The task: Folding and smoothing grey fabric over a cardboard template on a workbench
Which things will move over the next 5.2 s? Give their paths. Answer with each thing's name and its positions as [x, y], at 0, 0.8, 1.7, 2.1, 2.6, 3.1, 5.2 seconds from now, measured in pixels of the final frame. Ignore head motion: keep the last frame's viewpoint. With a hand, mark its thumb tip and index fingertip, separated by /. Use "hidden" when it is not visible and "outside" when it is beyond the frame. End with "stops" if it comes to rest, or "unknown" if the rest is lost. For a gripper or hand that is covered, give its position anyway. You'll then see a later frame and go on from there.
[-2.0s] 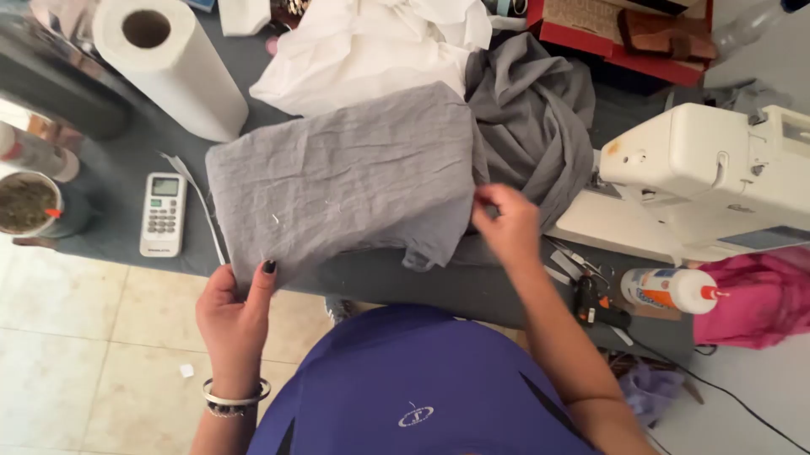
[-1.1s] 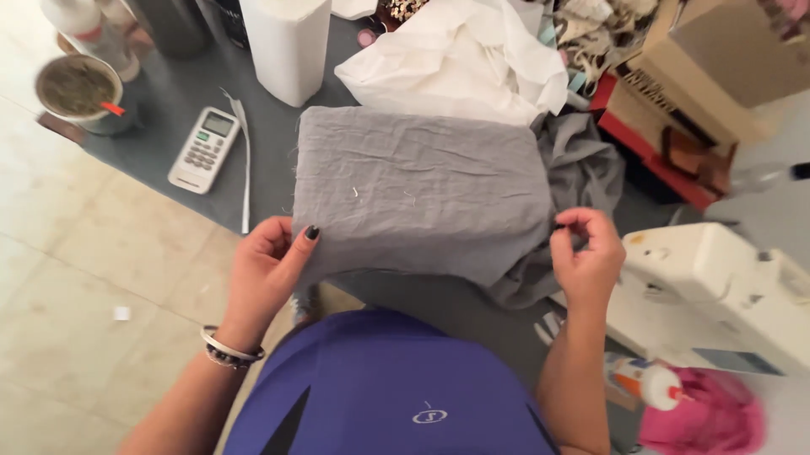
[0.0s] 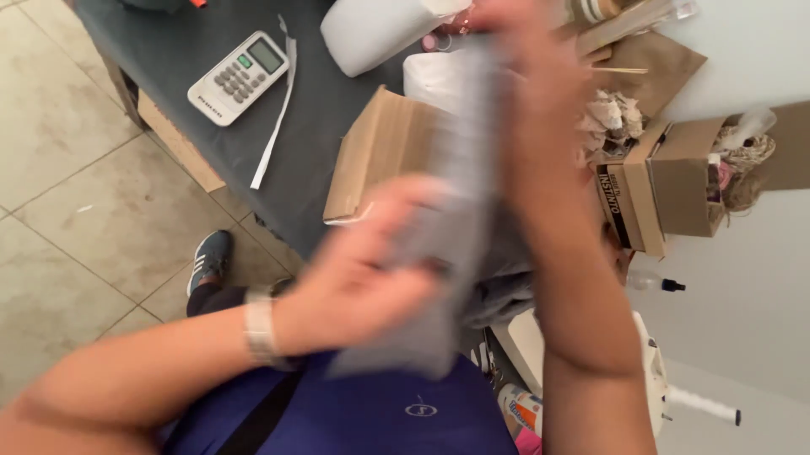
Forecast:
grey fabric piece: [449, 215] [455, 244] [428, 300] [453, 305] [423, 325] [355, 383] [405, 187]
cardboard box with white lining: [386, 158] [468, 221] [503, 233] [503, 234] [557, 255] [557, 255] hidden
left hand: [431, 272]/[446, 192] [405, 140]/[392, 130] [365, 258]/[364, 251] [369, 293]/[345, 261] [260, 367]/[214, 328] [102, 391]/[136, 358] unknown
right hand: [483, 45]/[455, 28] [574, 211]/[543, 197] [513, 300]/[513, 277] [548, 295]/[546, 289] [554, 360]/[555, 332] [525, 399]/[530, 391] [646, 206]/[656, 204]

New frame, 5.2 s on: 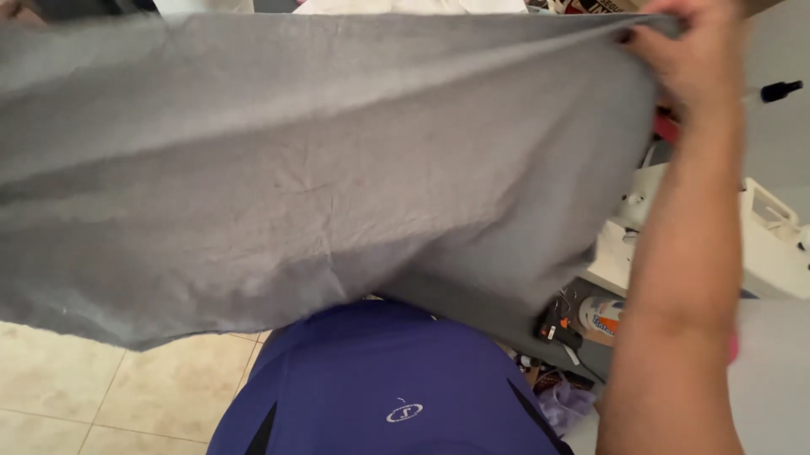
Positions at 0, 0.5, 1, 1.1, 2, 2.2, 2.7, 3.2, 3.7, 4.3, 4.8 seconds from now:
grey fabric piece: [329, 171] [316, 137] [335, 155] [351, 155] [374, 181] [380, 172] [376, 178] [377, 186] [375, 194] [397, 170] [377, 165]
right hand: [625, 33]/[637, 23] [587, 59]/[593, 58] [553, 48]/[557, 47] [505, 84]/[516, 83] [477, 102]/[475, 115] [471, 101]/[473, 113] [457, 109]/[474, 115] [508, 93]/[506, 80] [481, 256]/[521, 211] [629, 181]/[632, 166] [651, 173]/[663, 122]

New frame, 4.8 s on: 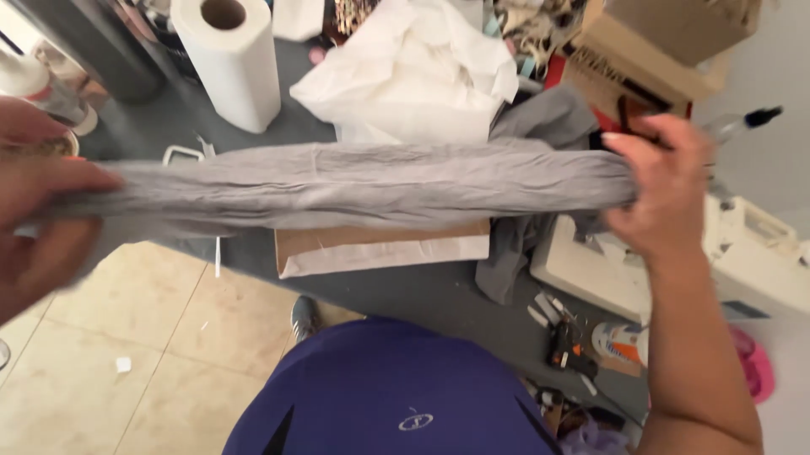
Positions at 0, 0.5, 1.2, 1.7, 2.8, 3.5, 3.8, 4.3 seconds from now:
grey fabric piece: [367, 187] [385, 57] [368, 160] [348, 152] [391, 159] [383, 165] [383, 169] [370, 163]
left hand: [72, 199]/[101, 164] [73, 152]/[105, 129] [246, 248]/[256, 232] [224, 223]/[244, 223] [285, 239]/[289, 242] [276, 252]/[280, 258] [276, 266]/[282, 267] [288, 277]/[299, 257]
right hand: [616, 186]/[615, 141] [754, 61]/[749, 58] [527, 204]/[511, 182] [432, 206]/[421, 205] [503, 228]/[494, 226] [497, 234]/[492, 241] [504, 234]/[506, 240] [492, 254]/[490, 246]

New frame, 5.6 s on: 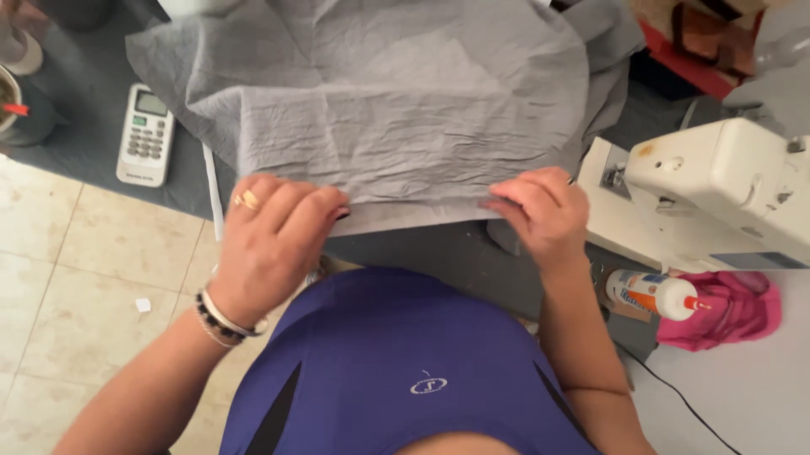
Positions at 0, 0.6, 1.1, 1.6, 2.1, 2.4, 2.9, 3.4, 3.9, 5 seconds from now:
grey fabric piece: [386, 101] [404, 35] [379, 113] [378, 97] [368, 97] [353, 103] [362, 101] [381, 101] [428, 97] [463, 99]
left hand: [344, 208]/[344, 198] [154, 62]/[156, 71] [210, 218]/[237, 216] [336, 224]/[350, 204] [358, 208]/[364, 201] [368, 231]/[366, 225] [350, 229]/[357, 218] [362, 223]/[379, 206] [412, 234]/[421, 218] [437, 227]/[445, 222]
right hand: [489, 193]/[496, 186] [644, 37]/[630, 41] [563, 192]/[555, 189] [498, 196]/[491, 187] [468, 183]/[468, 182] [420, 223]/[448, 194] [500, 204]/[497, 201] [494, 214]/[498, 197] [497, 213]/[502, 207] [533, 205]/[531, 201]

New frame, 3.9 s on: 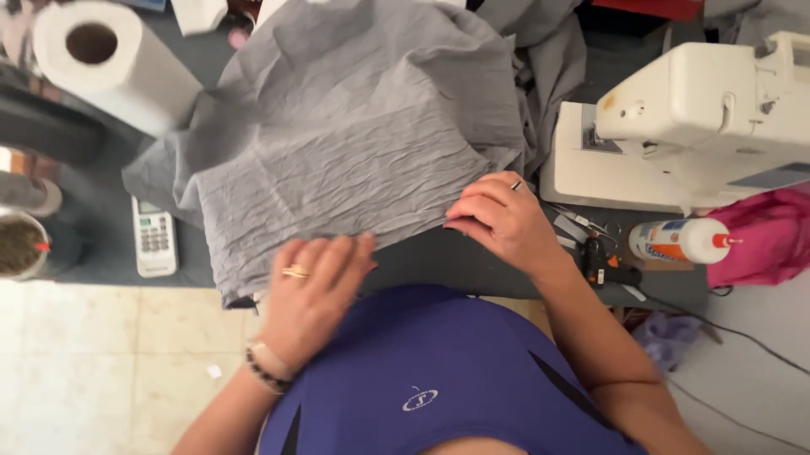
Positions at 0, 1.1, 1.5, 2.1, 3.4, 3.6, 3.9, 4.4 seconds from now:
grey fabric piece: [342, 139] [377, 128] [372, 134] [322, 155] [302, 162] [309, 157] [320, 160] [350, 145]
left hand: [366, 264]/[368, 248] [389, 251]/[398, 243] [382, 254]/[398, 240] [350, 261]/[354, 250] [223, 297]/[235, 283] [266, 309]/[262, 283] [388, 239]/[393, 226] [394, 244]/[398, 238]
right hand: [446, 220]/[450, 212] [485, 200]/[484, 196] [491, 187]/[487, 193] [437, 223]/[440, 217] [480, 205]/[469, 204] [479, 207]/[469, 203] [482, 212]/[477, 206] [473, 208]/[470, 206]

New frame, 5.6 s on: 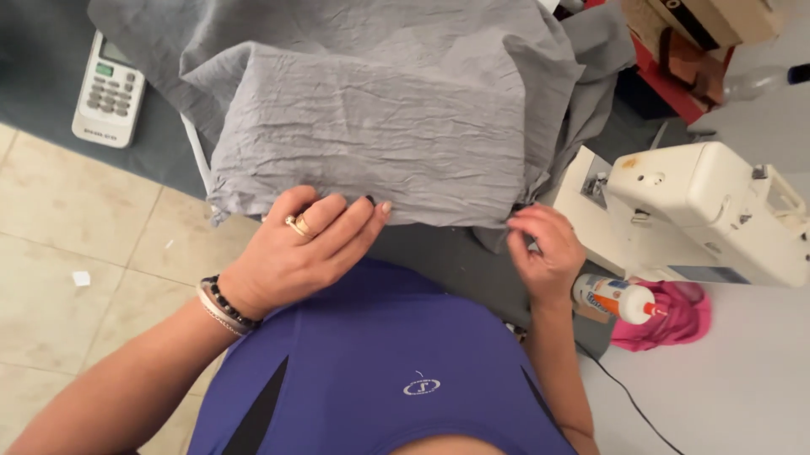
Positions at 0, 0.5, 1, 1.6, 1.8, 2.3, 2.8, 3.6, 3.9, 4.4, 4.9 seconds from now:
grey fabric piece: [380, 95] [376, 95] [389, 100] [398, 86] [372, 75] [356, 97] [345, 111] [461, 114] [494, 140] [474, 127] [436, 117]
sequined pincushion: hidden hidden hidden outside outside outside outside [522, 277] [508, 269] stops
left hand: [364, 225]/[381, 214] [353, 229]/[383, 213] [444, 221]/[474, 205] [490, 234]/[509, 216] [487, 229]/[485, 222] unknown
right hand: [516, 219]/[514, 221] [518, 208]/[514, 210] [520, 211]/[517, 211] [519, 212]/[516, 206] [558, 89]/[540, 71] outside outside [514, 303]/[539, 282] [523, 297]/[537, 284] [526, 285]/[528, 278] [523, 287]/[527, 285]

